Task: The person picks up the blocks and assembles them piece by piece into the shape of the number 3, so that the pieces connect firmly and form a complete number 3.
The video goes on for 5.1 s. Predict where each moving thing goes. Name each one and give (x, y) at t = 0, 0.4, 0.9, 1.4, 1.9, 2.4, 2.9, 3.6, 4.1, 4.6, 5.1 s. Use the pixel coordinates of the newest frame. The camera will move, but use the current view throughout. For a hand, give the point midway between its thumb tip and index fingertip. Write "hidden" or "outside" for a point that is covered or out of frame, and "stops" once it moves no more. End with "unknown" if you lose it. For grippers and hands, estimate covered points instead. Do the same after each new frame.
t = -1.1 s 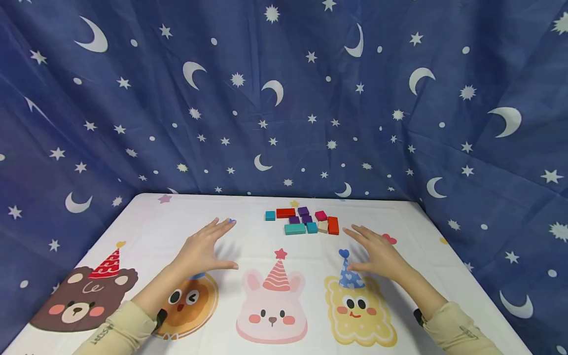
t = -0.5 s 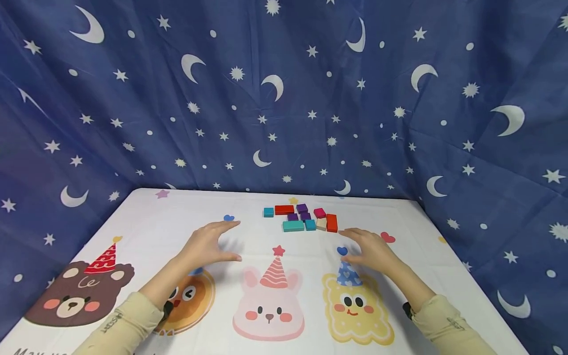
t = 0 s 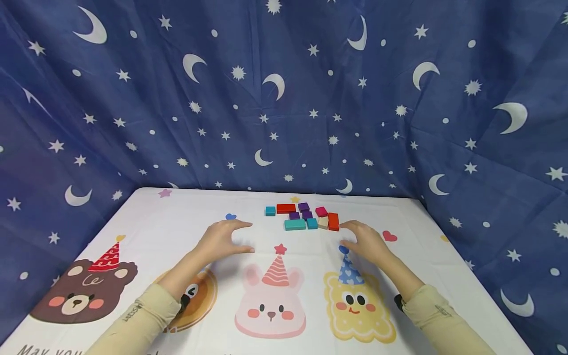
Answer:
left hand: (252, 236) (259, 233) (271, 231) (277, 227) (284, 222) (285, 222) stops
right hand: (340, 235) (332, 229) (319, 225) (315, 226) (311, 223) (311, 223) (311, 225) (310, 223) (311, 222) (311, 219) (313, 215)

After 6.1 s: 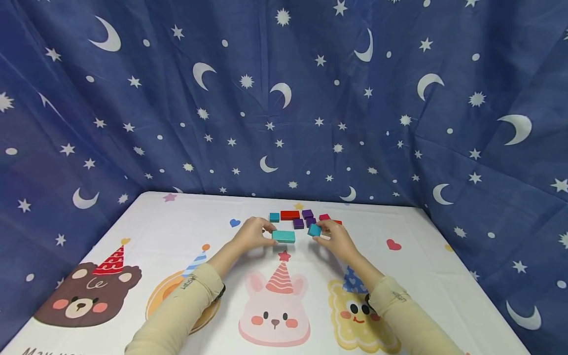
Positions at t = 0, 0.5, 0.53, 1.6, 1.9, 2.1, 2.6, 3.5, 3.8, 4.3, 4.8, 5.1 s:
long teal block: (283, 237) (275, 246) (274, 246) (275, 250) stops
small blue block: (314, 231) (306, 241) (305, 241) (293, 251) stops
left hand: (276, 238) (267, 246) stops
right hand: (313, 231) (305, 243) (304, 244) (292, 253) stops

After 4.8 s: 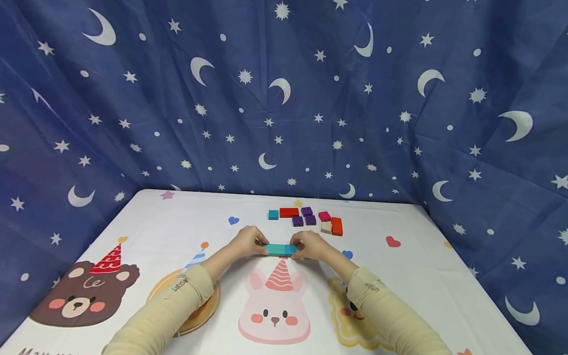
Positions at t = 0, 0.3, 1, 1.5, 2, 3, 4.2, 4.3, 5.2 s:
right hand: (290, 252) (290, 252) (290, 252) (290, 250) (291, 246) (301, 231) (322, 227) (322, 227) (328, 228)

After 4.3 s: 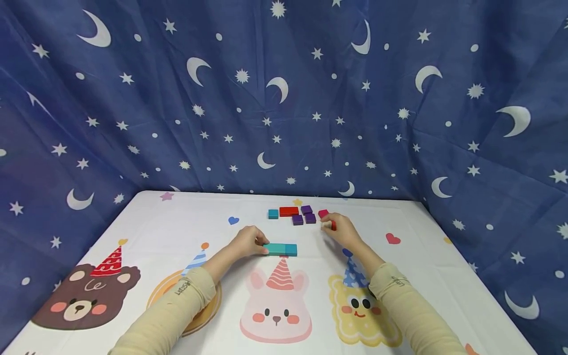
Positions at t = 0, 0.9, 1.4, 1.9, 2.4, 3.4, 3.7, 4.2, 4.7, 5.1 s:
small beige block: (327, 224) (325, 226) (326, 225) (325, 225) (325, 222) (316, 220) (308, 223) (298, 232) (298, 236) (297, 238)
right hand: (322, 226) (328, 226) (327, 226) (326, 227) (326, 223) (314, 219) (308, 223) (299, 234) stops

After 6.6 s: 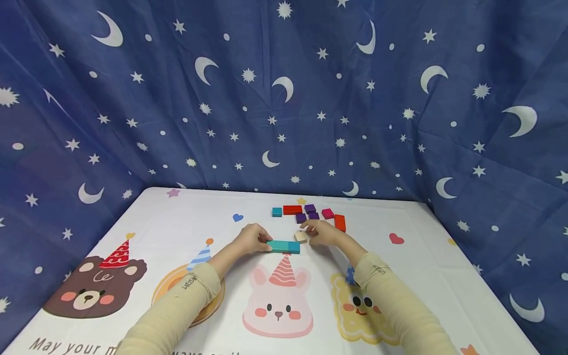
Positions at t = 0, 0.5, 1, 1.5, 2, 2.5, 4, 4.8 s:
small purple block: (313, 216) (313, 216) (313, 217) (312, 219) (313, 219) (314, 218) (308, 239) (303, 259)
right hand: (303, 235) (310, 215) (312, 218) (314, 220) (315, 221) (315, 219) (308, 242) (301, 261)

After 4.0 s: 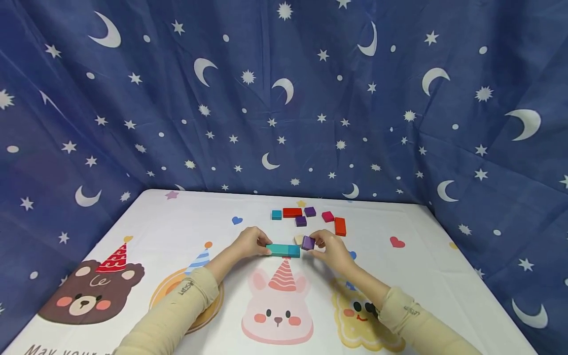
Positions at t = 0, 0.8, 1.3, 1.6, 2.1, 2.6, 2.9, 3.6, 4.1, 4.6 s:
small purple block: (308, 243) (303, 262) stops
right hand: (308, 246) (301, 265) (301, 265) (301, 266) (300, 264) (309, 246) (311, 231) (301, 242) (301, 238) (301, 222)

